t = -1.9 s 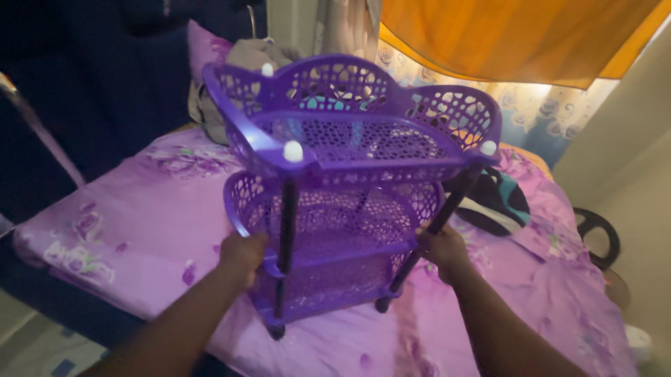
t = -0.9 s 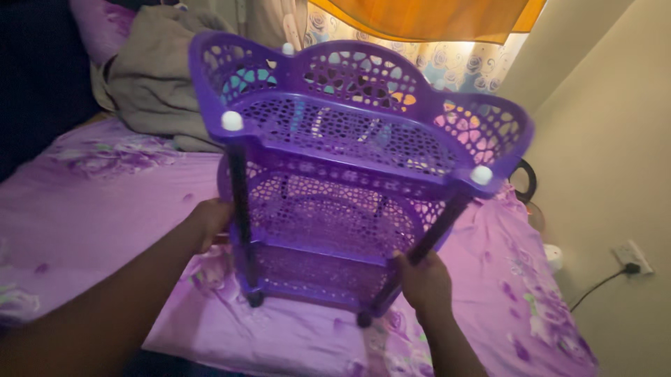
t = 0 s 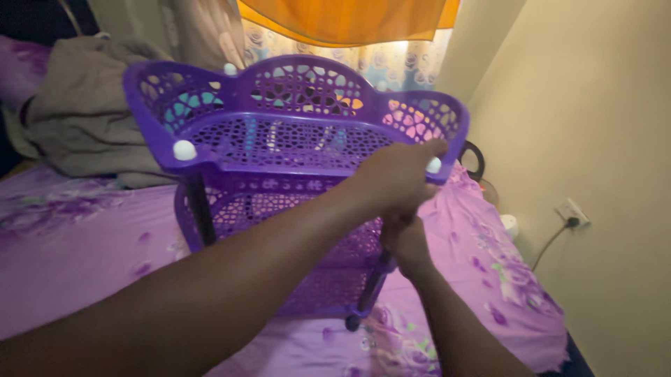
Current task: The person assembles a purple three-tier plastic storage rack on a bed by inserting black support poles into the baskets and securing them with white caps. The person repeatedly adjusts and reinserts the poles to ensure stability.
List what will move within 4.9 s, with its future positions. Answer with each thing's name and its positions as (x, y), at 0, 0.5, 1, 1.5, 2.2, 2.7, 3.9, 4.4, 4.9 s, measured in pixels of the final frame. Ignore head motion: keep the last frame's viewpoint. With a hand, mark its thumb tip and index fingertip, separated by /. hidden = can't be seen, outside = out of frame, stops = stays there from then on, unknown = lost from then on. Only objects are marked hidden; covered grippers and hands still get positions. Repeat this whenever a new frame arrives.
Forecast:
purple scalloped basket with white caps: (294, 131) (306, 131) (313, 133) (316, 135) (321, 130) (323, 142) (323, 142) (313, 138) (308, 129)
purple two-tier wheeled rack base: (299, 257) (316, 256) stops
black support pole: (404, 220) (418, 214) (423, 218) (417, 220) (420, 217) (329, 226) hidden (210, 197) (210, 197)
black support pole: (199, 209) (199, 209) (199, 209) (199, 209) (199, 209) (199, 209) (221, 222) (227, 214) (228, 204)
left hand: (435, 190)/(443, 148) (445, 181)/(454, 156) (452, 189)/(459, 158) (455, 191)/(460, 161) (468, 181)/(459, 149) (355, 249)/(347, 258) (179, 183)/(166, 151) (201, 180)/(197, 130) (194, 162)/(196, 118)
right hand: (388, 216)/(384, 221) (393, 210)/(383, 219) (395, 208)/(394, 220) (384, 221)/(382, 215) (380, 217)/(379, 211) (337, 249)/(330, 237) (217, 244)/(222, 219) (200, 213)/(206, 229) (200, 200)/(205, 209)

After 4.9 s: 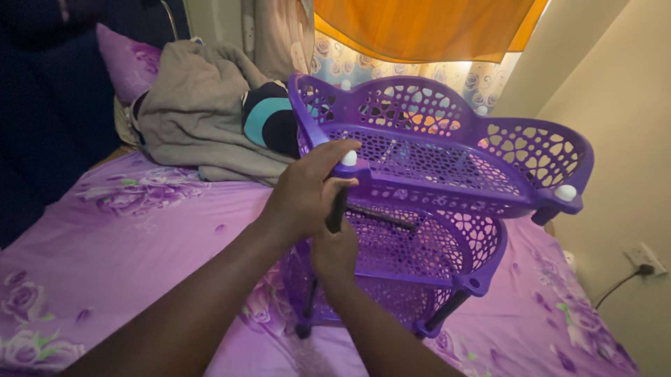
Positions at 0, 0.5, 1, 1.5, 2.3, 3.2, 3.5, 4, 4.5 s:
purple scalloped basket with white caps: (432, 155) (424, 156) (426, 156) (430, 154) (437, 169) (423, 171) (429, 166) (421, 169) (401, 177)
purple two-tier wheeled rack base: (390, 267) (390, 267) (390, 267) (390, 267) (390, 267) (391, 267) (395, 265) (375, 268) (364, 288)
black support pole: (334, 218) (333, 235) (338, 225) (343, 215) (367, 244) (343, 237) stops
left hand: (344, 183)/(355, 144) (349, 179)/(353, 143) (343, 180)/(349, 146) (343, 174)/(347, 139) (353, 212)/(341, 144) (308, 250)/(291, 240) (312, 247)/(280, 234) (317, 214)/(278, 198) (312, 246)/(298, 216)
right hand: (317, 214)/(316, 222) (312, 230)/(318, 238) (316, 219)/(319, 222) (317, 220)/(324, 236) (364, 249)/(367, 239) (355, 268)/(340, 276) (369, 270)/(355, 273) (399, 279)/(388, 286) (418, 275)/(411, 280)

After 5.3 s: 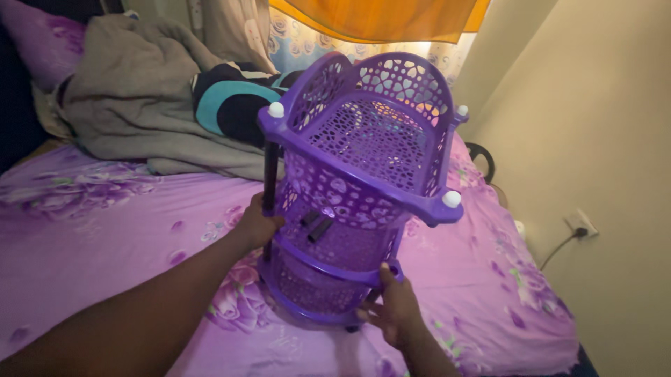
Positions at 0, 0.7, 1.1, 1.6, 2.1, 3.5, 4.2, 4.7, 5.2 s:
purple scalloped basket with white caps: (365, 141) (400, 151) (394, 155) (399, 152) (398, 151) (398, 144) stops
purple two-tier wheeled rack base: (333, 262) (355, 267) (354, 272) (355, 261) stops
black support pole: (269, 180) (317, 194) (308, 201) hidden hidden (317, 181) (307, 196) (297, 160) (344, 211)
left hand: (283, 220)/(267, 195) (312, 229)/(312, 224) (323, 137)/(318, 124) (339, 184)/(347, 155) (346, 175)/(347, 153) (328, 181)/(316, 124) (324, 182)/(319, 166) (291, 118)/(286, 125) (323, 200)/(311, 192)
right hand: (392, 267)/(384, 279) (414, 261)/(431, 261) (306, 233)/(326, 217) (305, 197)/(302, 184) (304, 188)/(304, 179) (302, 196)/(302, 184) (303, 239)/(313, 230) (315, 251)/(326, 241) (337, 228)/(350, 225)

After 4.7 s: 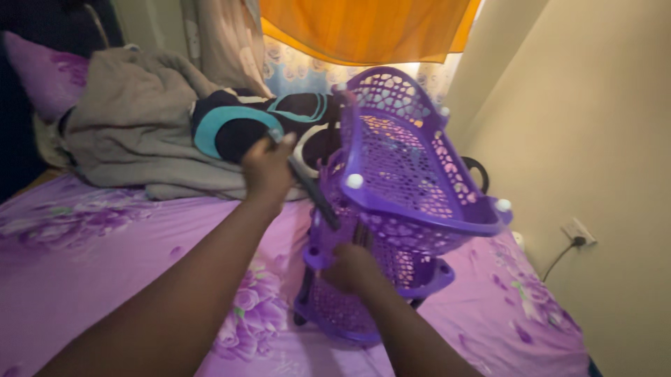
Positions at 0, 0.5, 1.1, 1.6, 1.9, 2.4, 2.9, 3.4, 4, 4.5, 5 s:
purple scalloped basket with white caps: (409, 168) (409, 168) (409, 168) (405, 157) (400, 155) (393, 160) (403, 155) (395, 154) (398, 159) (391, 173) (284, 107)
purple two-tier wheeled rack base: (369, 278) (366, 276) (370, 276) (372, 269) (374, 265) (367, 264) (373, 256) (363, 258) (379, 255) (382, 261) (386, 258)
black support pole: (305, 181) (351, 229) (340, 231) (404, 267) stops
black support pole: (334, 126) (334, 126) (334, 126) (333, 122) (298, 172) (280, 184) (297, 176) (287, 178) (305, 195) (307, 211) (321, 192)
left hand: (296, 139)/(290, 145) (328, 217)/(315, 209) (325, 245)/(311, 237) (326, 244)/(314, 241) (308, 218)/(298, 225) (285, 219)/(269, 201) (287, 220)/(272, 200) (285, 219)/(285, 211) (286, 237)/(289, 232) (285, 243)/(290, 243) (305, 267)/(294, 250)
right hand: (322, 269)/(332, 259) (343, 245)/(355, 241) (339, 255)/(343, 270) (378, 269)/(369, 269) (416, 278)/(407, 278) (458, 261)/(452, 264) (461, 246)/(454, 247) (436, 251)/(443, 262) (287, 218)/(300, 213) (292, 206)/(293, 224) (301, 179)/(307, 193)

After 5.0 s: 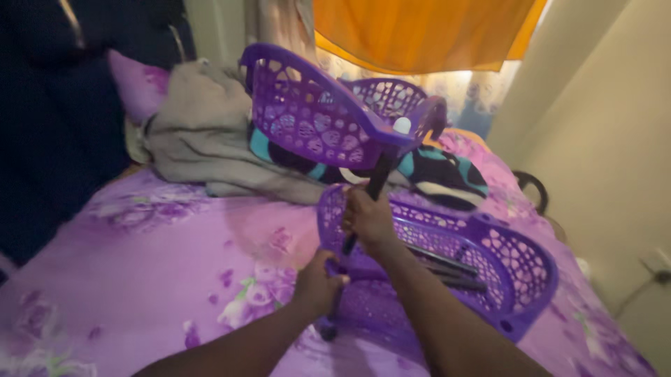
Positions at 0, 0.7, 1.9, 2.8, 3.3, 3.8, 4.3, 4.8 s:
purple scalloped basket with white caps: (341, 113) (374, 100) (423, 130) (434, 132) (432, 138) (434, 154) (439, 158) (429, 161)
purple two-tier wheeled rack base: (432, 274) (407, 285) stops
black support pole: (369, 199) (479, 180) hidden (491, 214) (488, 218) (488, 222) hidden hidden
left hand: (345, 276)/(335, 258) (287, 107)/(330, 129) (444, 138)/(443, 135) (503, 148)/(439, 158) (495, 156)/(442, 166) (489, 174)/(429, 186) (477, 180)/(453, 185) (500, 195)/(419, 205)
right hand: (349, 186)/(354, 201) (453, 185)/(477, 204) (653, 153)/(584, 170) (641, 142)/(575, 170) (640, 146)/(576, 173) (625, 178)/(564, 195) (569, 155)/(558, 155) (525, 144)/(503, 132)

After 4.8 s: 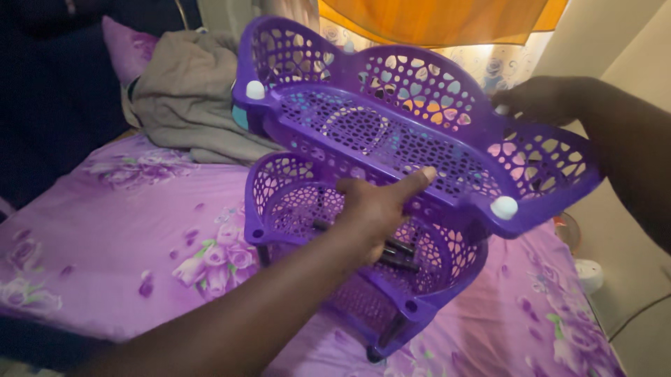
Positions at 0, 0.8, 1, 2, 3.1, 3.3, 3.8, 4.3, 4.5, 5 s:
purple scalloped basket with white caps: (398, 136) (402, 142) (401, 142) (386, 140) (378, 140) (379, 141) (381, 153) (380, 159) (383, 160) (372, 155)
black support pole: (393, 262) (393, 262) (393, 262) (373, 257) (444, 279) (446, 279) (447, 282) (455, 278) (457, 279) (450, 275)
left hand: (429, 174)/(361, 181) (421, 164)/(385, 174) (420, 164)/(386, 177) (399, 159)/(383, 174) (403, 161)/(396, 176) (408, 172)/(390, 185) (411, 198)/(402, 197) (407, 208)/(404, 210) (407, 213)/(405, 215) (525, 202)/(472, 180)
right hand: (512, 121)/(493, 107) (487, 138)/(481, 123) (488, 138)/(484, 128) (403, 269)/(397, 265) (415, 311)/(427, 292) (414, 310)/(427, 291) (414, 313)/(427, 291) (427, 264)/(426, 283) (430, 262)/(421, 285) (424, 260)/(420, 286)

